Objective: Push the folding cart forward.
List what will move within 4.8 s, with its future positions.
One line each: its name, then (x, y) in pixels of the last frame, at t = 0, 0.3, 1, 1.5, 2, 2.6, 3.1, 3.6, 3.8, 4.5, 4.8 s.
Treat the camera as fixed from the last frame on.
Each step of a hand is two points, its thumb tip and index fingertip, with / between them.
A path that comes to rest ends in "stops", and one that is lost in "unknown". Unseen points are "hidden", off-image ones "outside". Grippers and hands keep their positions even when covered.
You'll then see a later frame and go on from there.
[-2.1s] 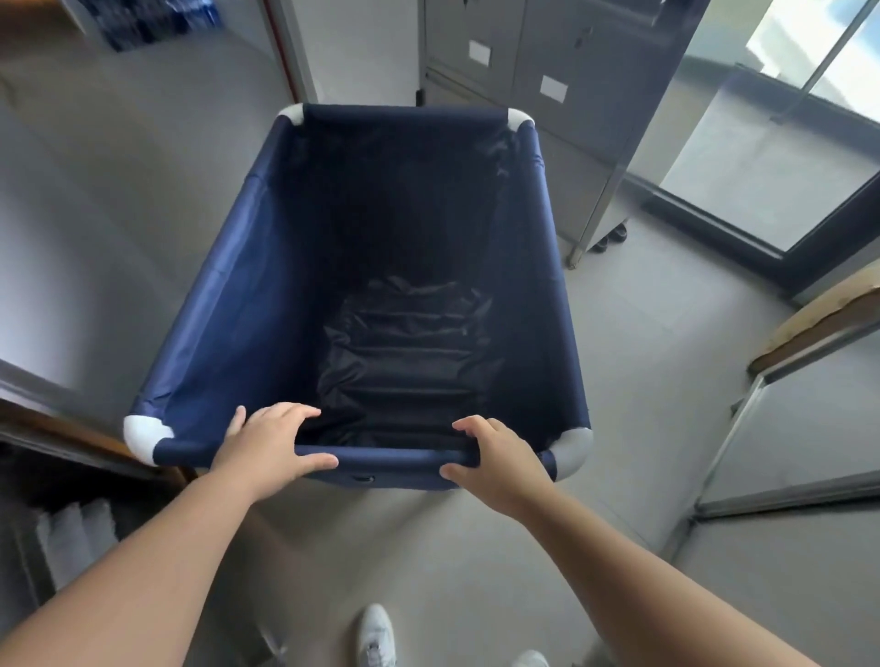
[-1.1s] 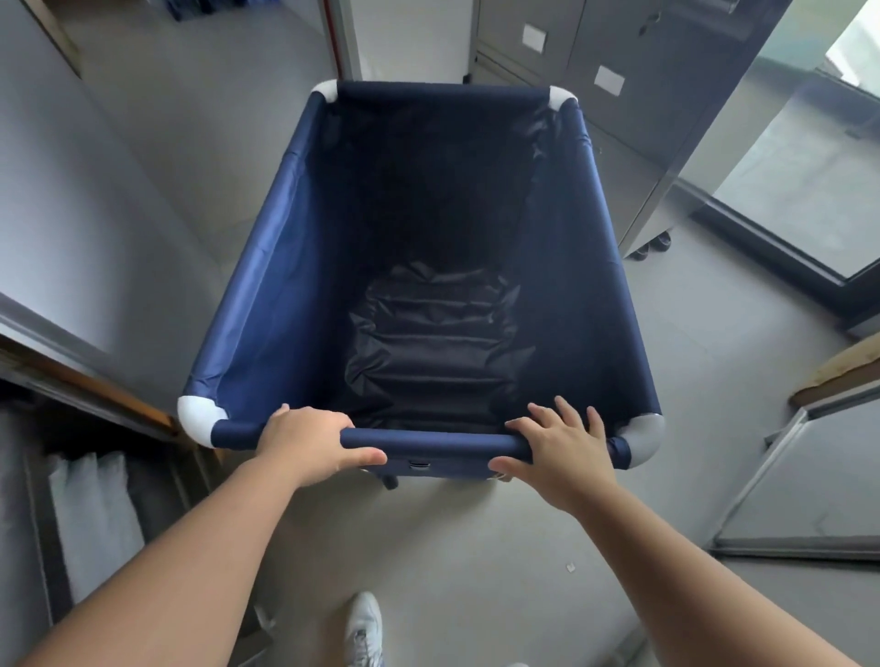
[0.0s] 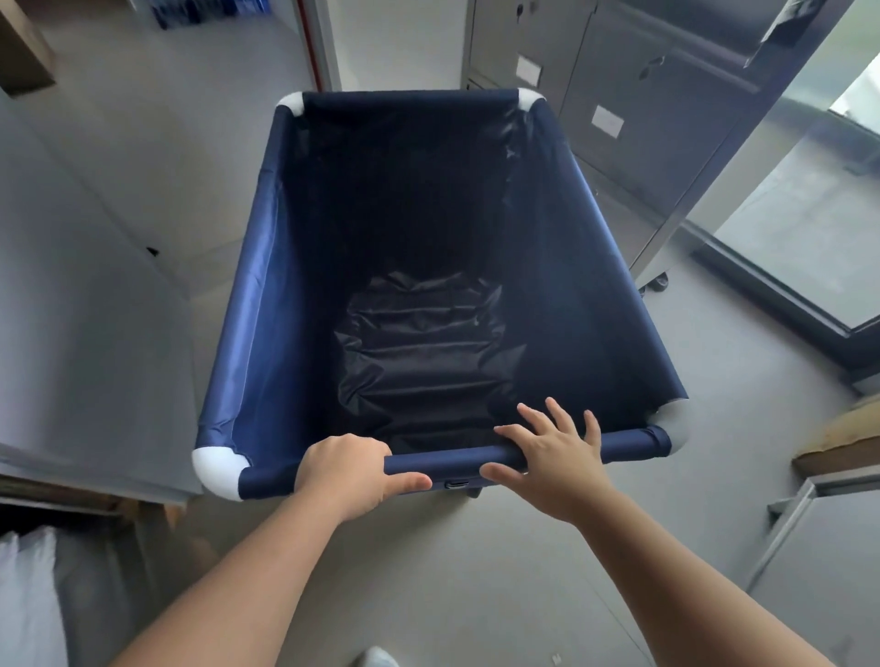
blue fabric folding cart: (426, 282) (450, 273) (486, 210) (501, 183) (555, 185) (538, 171) (531, 192) (505, 189) (492, 189) (443, 150) (416, 131)
left hand: (430, 477)/(380, 479) (462, 456)/(411, 458) (526, 373)/(478, 383) (555, 319)/(505, 335) (637, 329)/(578, 357) (602, 306)/(547, 327) (640, 319)/(592, 352) (606, 309)/(514, 299) (593, 308)/(510, 305) (532, 256)/(472, 261) (499, 233)/(444, 244)
right hand: (485, 461)/(497, 423) (511, 436)/(517, 413) (563, 349)/(558, 338) (582, 301)/(572, 294) (667, 293)/(620, 286) (628, 283)/(592, 266) (650, 300)/(620, 281) (615, 290)/(575, 264) (606, 285)/(568, 263) (547, 235)/(518, 220) (515, 215)/(490, 203)

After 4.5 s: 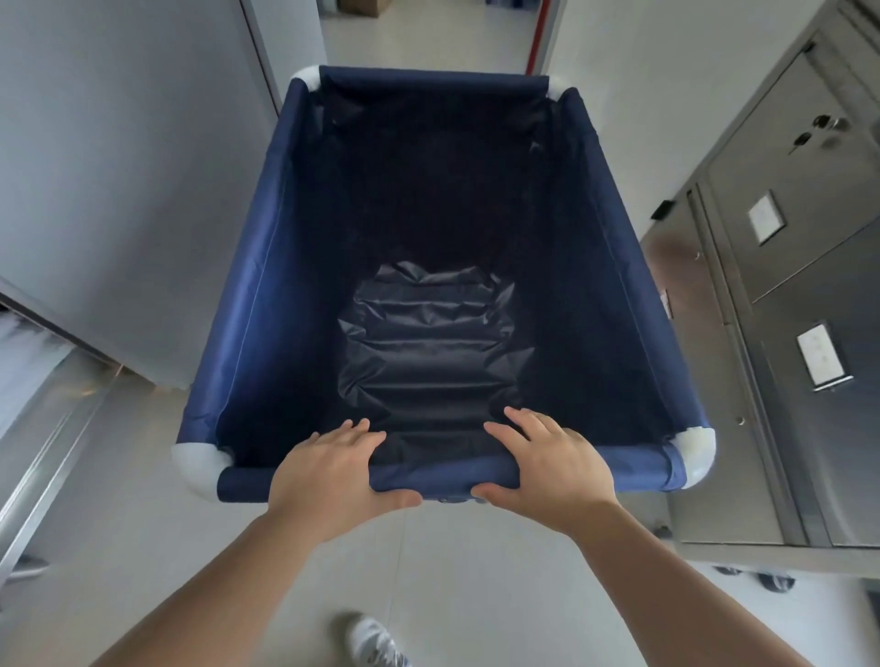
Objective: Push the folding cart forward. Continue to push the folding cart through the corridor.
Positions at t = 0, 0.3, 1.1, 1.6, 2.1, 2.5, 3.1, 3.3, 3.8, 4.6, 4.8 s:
blue fabric folding cart: (440, 278) (440, 234) (447, 153) (436, 102) (431, 60) (427, 28) outside outside outside outside outside
left hand: (418, 495)/(384, 425) (417, 427)/(384, 377) (440, 303)/(405, 283) (432, 226)/(405, 222) (421, 169)/(397, 175) (409, 127)/(386, 135) (384, 70)/(369, 82) (376, 51)/(363, 66) (363, 20)/(354, 35) outside/(353, 2) outside
right hand: (475, 480)/(489, 418) (470, 416)/(483, 368) (480, 297)/(489, 272) (470, 223)/(482, 208) (455, 163)/(467, 154) (440, 120)/(451, 116) (412, 63)/(426, 69) (402, 48)/(418, 56) (387, 14)/(410, 42) outside/(403, 4) outside

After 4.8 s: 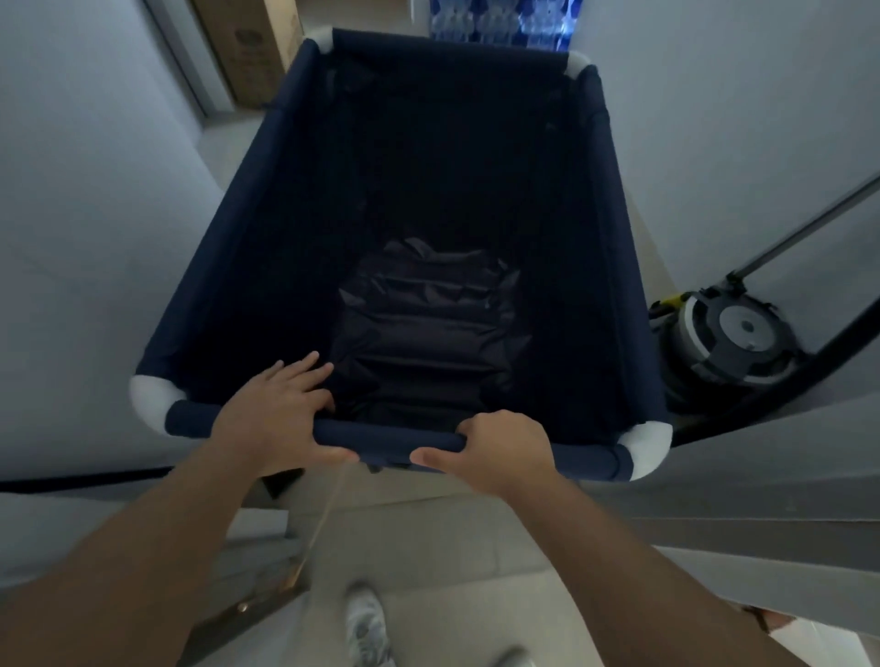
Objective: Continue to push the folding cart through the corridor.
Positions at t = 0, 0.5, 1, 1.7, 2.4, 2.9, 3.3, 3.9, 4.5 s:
blue fabric folding cart: (424, 250) (412, 187) (432, 129) (497, 84) (539, 58) (582, 32) (601, 8) outside outside
left hand: (356, 448)/(336, 408) (337, 354)/(316, 331) (350, 280)/(332, 265) (402, 199)/(397, 190) (475, 160)/(470, 149) (524, 136)/(504, 133) (548, 104)/(522, 111) (584, 69)/(558, 80) (629, 57)/(602, 63)
right hand: (415, 454)/(468, 458) (383, 355)/(438, 373) (392, 275)/(441, 301) (430, 203)/(464, 236) (528, 145)/(547, 184) (576, 120)/(591, 148) (597, 95)/(615, 133) (628, 64)/(646, 93) (672, 41)/(688, 69)

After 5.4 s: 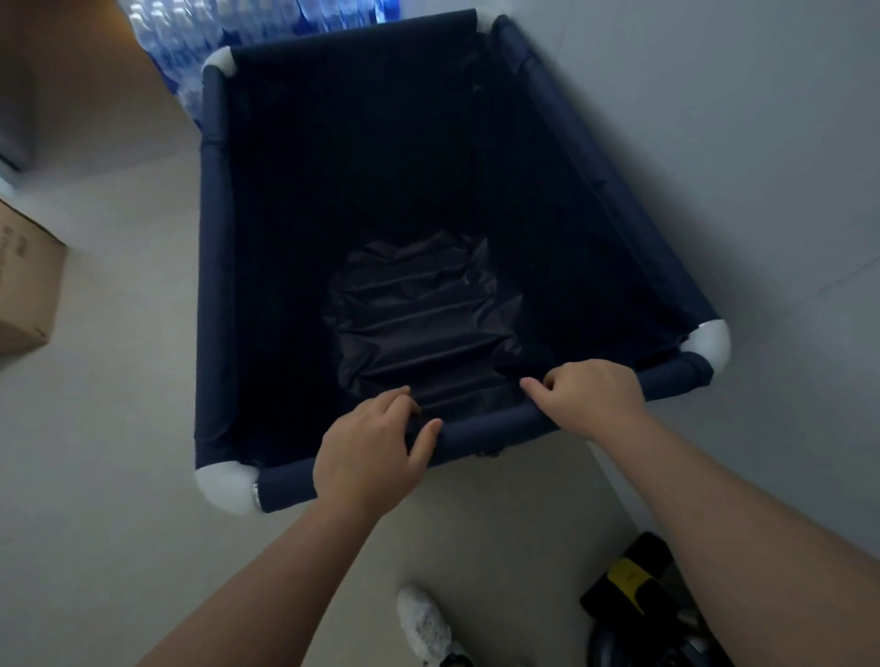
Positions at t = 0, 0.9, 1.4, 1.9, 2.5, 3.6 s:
blue fabric folding cart: (413, 241) (420, 182) (413, 170) (412, 166) (413, 163) (414, 157)
left hand: (433, 419)/(415, 419) (434, 338)/(428, 346) (433, 323)/(428, 337) (432, 324)/(427, 340) (437, 309)/(432, 326) (434, 294)/(426, 313)
right hand: (521, 373)/(551, 397) (533, 302)/(559, 328) (548, 300)/(559, 312) (562, 309)/(555, 301) (561, 298)/(554, 292) (553, 283)/(551, 280)

